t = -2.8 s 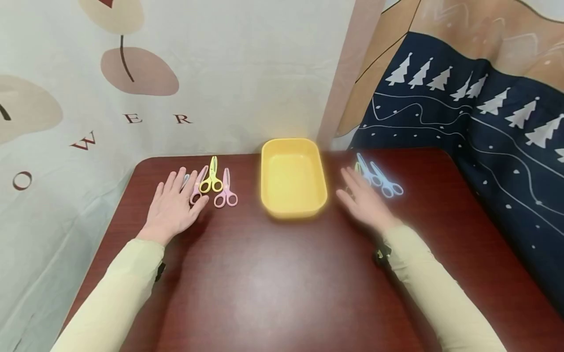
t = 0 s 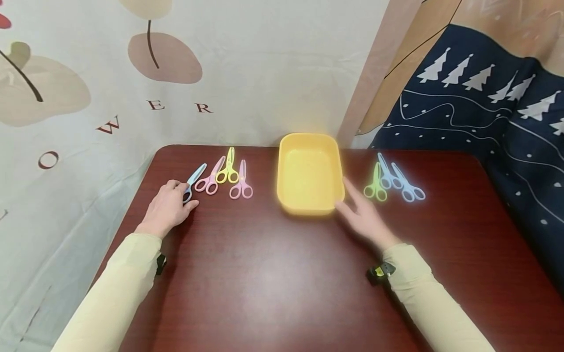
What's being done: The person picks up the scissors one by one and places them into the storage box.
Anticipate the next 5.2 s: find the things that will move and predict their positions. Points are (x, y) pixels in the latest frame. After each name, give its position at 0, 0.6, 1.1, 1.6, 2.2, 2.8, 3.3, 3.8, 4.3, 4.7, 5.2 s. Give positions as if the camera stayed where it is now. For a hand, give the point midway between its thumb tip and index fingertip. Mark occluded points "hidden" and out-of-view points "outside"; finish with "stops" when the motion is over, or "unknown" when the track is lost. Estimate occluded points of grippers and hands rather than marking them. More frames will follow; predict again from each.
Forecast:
light blue scissors: (192, 181) (192, 183) (192, 183) (194, 183) (202, 180) (211, 177) (222, 174) (230, 172) (242, 172) (253, 172) (260, 172)
left hand: (183, 195) (180, 193) (178, 190) (179, 193) (184, 189) (193, 185) (203, 182) (210, 180) (219, 179) (229, 180) (240, 178)

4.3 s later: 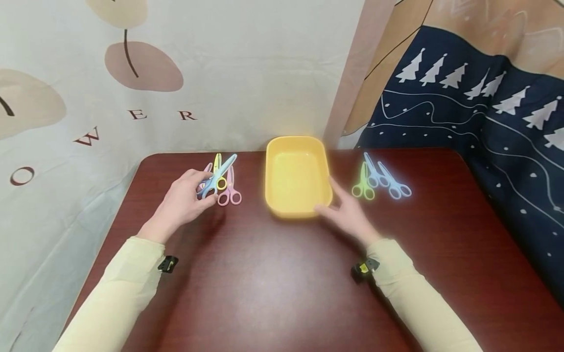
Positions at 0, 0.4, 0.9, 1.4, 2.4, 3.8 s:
light blue scissors: (217, 176) (227, 176) (237, 176) (250, 176) (278, 176) (297, 190)
left hand: (205, 186) (216, 186) (226, 184) (240, 184) (265, 184) (281, 195)

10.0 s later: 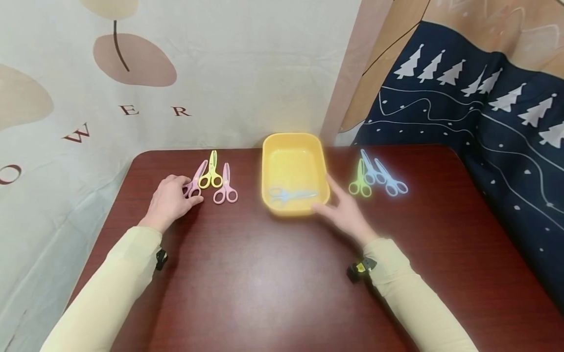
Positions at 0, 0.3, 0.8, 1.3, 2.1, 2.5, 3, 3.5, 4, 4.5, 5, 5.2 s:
pink scissors: (195, 180) (195, 180) (195, 180) (193, 181) (191, 180) (190, 179) (192, 175) (203, 170) (217, 166) (229, 163) (241, 160) (246, 159)
left hand: (187, 191) (186, 191) (185, 191) (181, 190) (179, 188) (178, 189) (177, 186) (187, 181) (200, 176) (212, 172) (224, 170) (230, 169)

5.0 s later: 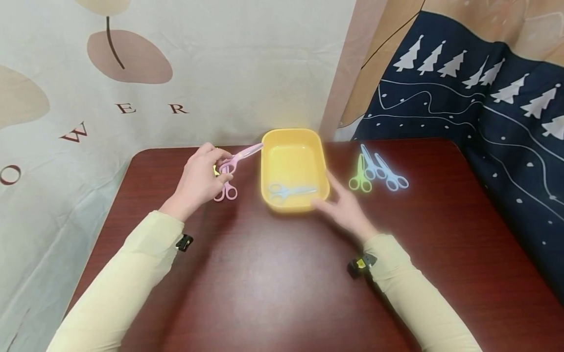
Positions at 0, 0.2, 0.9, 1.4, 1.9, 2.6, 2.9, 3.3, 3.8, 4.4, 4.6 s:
pink scissors: (238, 157) (243, 156) (262, 151) (271, 150) (278, 152) (287, 159) (290, 161) (292, 164) (295, 171) stops
left hand: (222, 168) (228, 166) (247, 161) (255, 158) (262, 157) (275, 161) (278, 162) (281, 165) (285, 170) (280, 180) (279, 182)

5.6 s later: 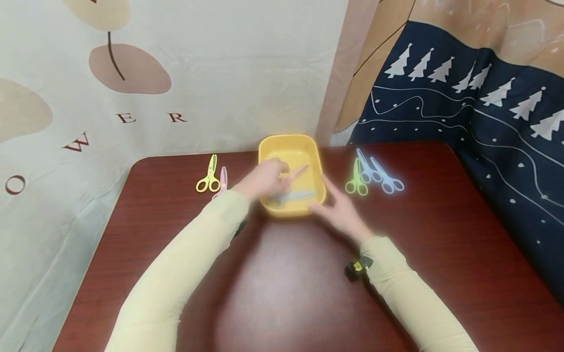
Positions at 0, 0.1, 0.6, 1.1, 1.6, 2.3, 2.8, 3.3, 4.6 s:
left hand: (280, 180) (280, 179) (277, 174) (266, 175) (249, 175) (224, 175) (210, 176) (201, 179) (198, 182)

